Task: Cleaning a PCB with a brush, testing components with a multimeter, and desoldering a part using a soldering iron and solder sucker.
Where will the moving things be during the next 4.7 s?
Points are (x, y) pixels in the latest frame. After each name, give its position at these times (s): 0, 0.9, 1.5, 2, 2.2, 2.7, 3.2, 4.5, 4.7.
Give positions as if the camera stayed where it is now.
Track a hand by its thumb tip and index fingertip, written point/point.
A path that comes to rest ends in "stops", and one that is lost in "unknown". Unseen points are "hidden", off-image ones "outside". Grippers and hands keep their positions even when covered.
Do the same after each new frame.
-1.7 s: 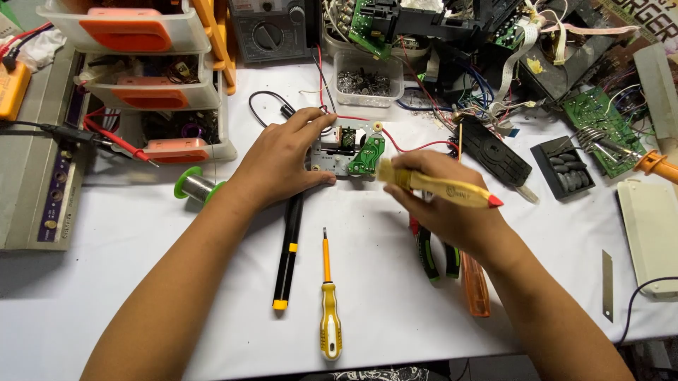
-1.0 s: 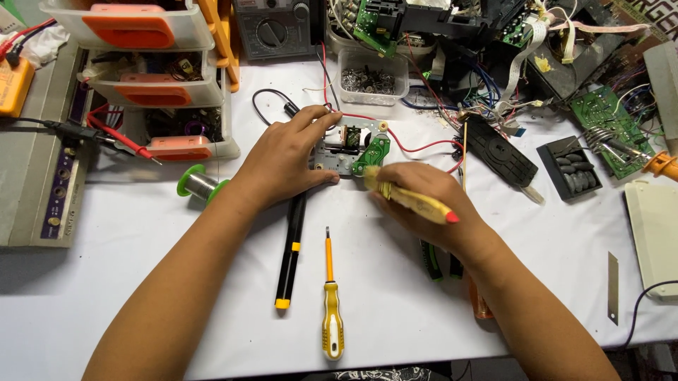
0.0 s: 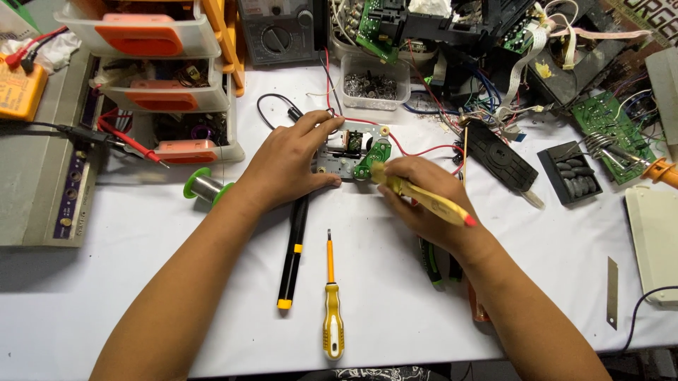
wooden-handled paintbrush: (421, 195) (425, 198) (420, 202) (424, 204) (418, 203) (427, 198) (415, 203) (422, 188) (433, 180)
right hand: (380, 189)/(382, 176) (380, 187)/(386, 175) (377, 200)/(380, 187) (384, 188)/(384, 176) (378, 203)/(382, 192) (383, 184)/(389, 175) (378, 204)/(381, 195) (377, 180)/(384, 163) (390, 162)/(398, 148)

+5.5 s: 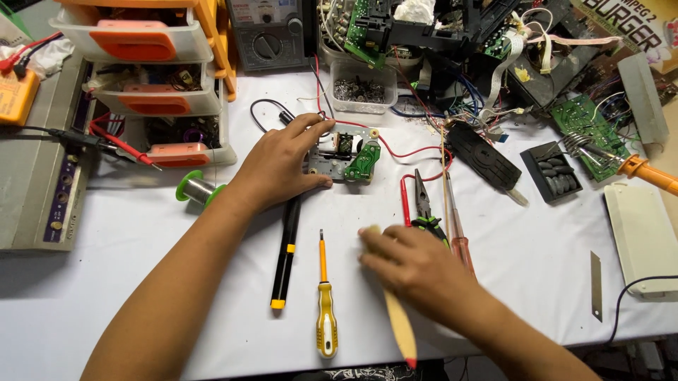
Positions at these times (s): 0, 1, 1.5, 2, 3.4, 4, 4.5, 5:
wooden-handled paintbrush: (392, 302) (376, 293) stops
red multimeter probe: (406, 207) (406, 207) (406, 207) (406, 207) (406, 207) (406, 207) (404, 183) (435, 146)
left hand: (327, 185)/(332, 122) (327, 182)/(334, 122) (330, 181)/(333, 122) (327, 181)/(334, 119) (335, 188)/(337, 133) (288, 111)/(287, 75) (287, 115)/(262, 55) (278, 99)/(285, 83)
right hand: (377, 260)/(367, 255) (456, 191)/(443, 173) (444, 188)/(435, 176) (406, 184)/(402, 162) (382, 165)/(380, 153) (413, 188)/(410, 173) (403, 199)/(399, 174) (432, 143)/(441, 124)

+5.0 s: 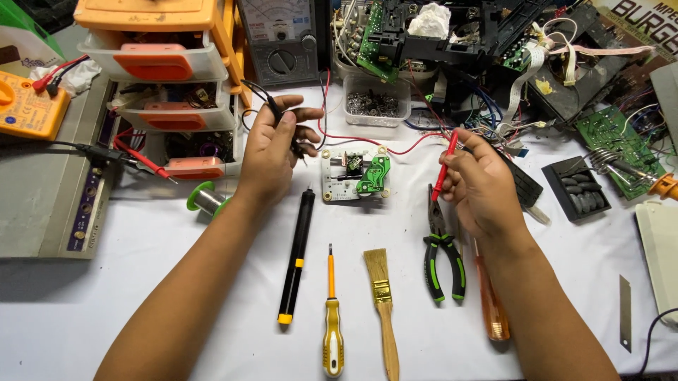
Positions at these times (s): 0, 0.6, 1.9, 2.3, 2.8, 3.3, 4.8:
red multimeter probe: (445, 167) (448, 158) (413, 159) (407, 170) stops
black multimeter probe: (286, 127) (333, 151) (339, 162) stops
left hand: (290, 114)/(297, 99) (336, 153)/(352, 147) (350, 169)/(357, 162) (353, 173)/(360, 165) (356, 178)/(358, 166) (356, 173)/(360, 165) (357, 172)/(359, 165)
right hand: (446, 159)/(456, 138) (455, 144)/(458, 137) (409, 166)/(416, 151) (399, 177)/(403, 162) (395, 184)/(399, 167) stops

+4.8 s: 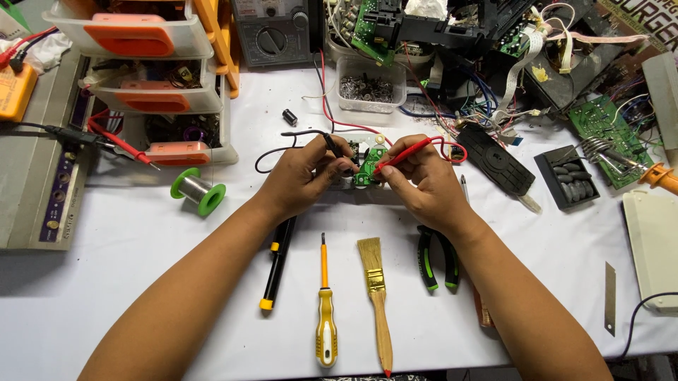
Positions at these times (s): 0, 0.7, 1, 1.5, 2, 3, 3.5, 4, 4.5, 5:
red multimeter probe: (404, 156) (412, 146) (412, 145) (413, 144) (421, 144) (424, 157) (419, 151) (408, 157) stops
right hand: (385, 170)/(389, 154) (399, 159)/(403, 143) (400, 157)/(404, 142) (400, 156)/(406, 142) (409, 150)/(408, 143) (408, 162)/(412, 157) (404, 153)/(407, 150) (393, 160)/(397, 155) stops

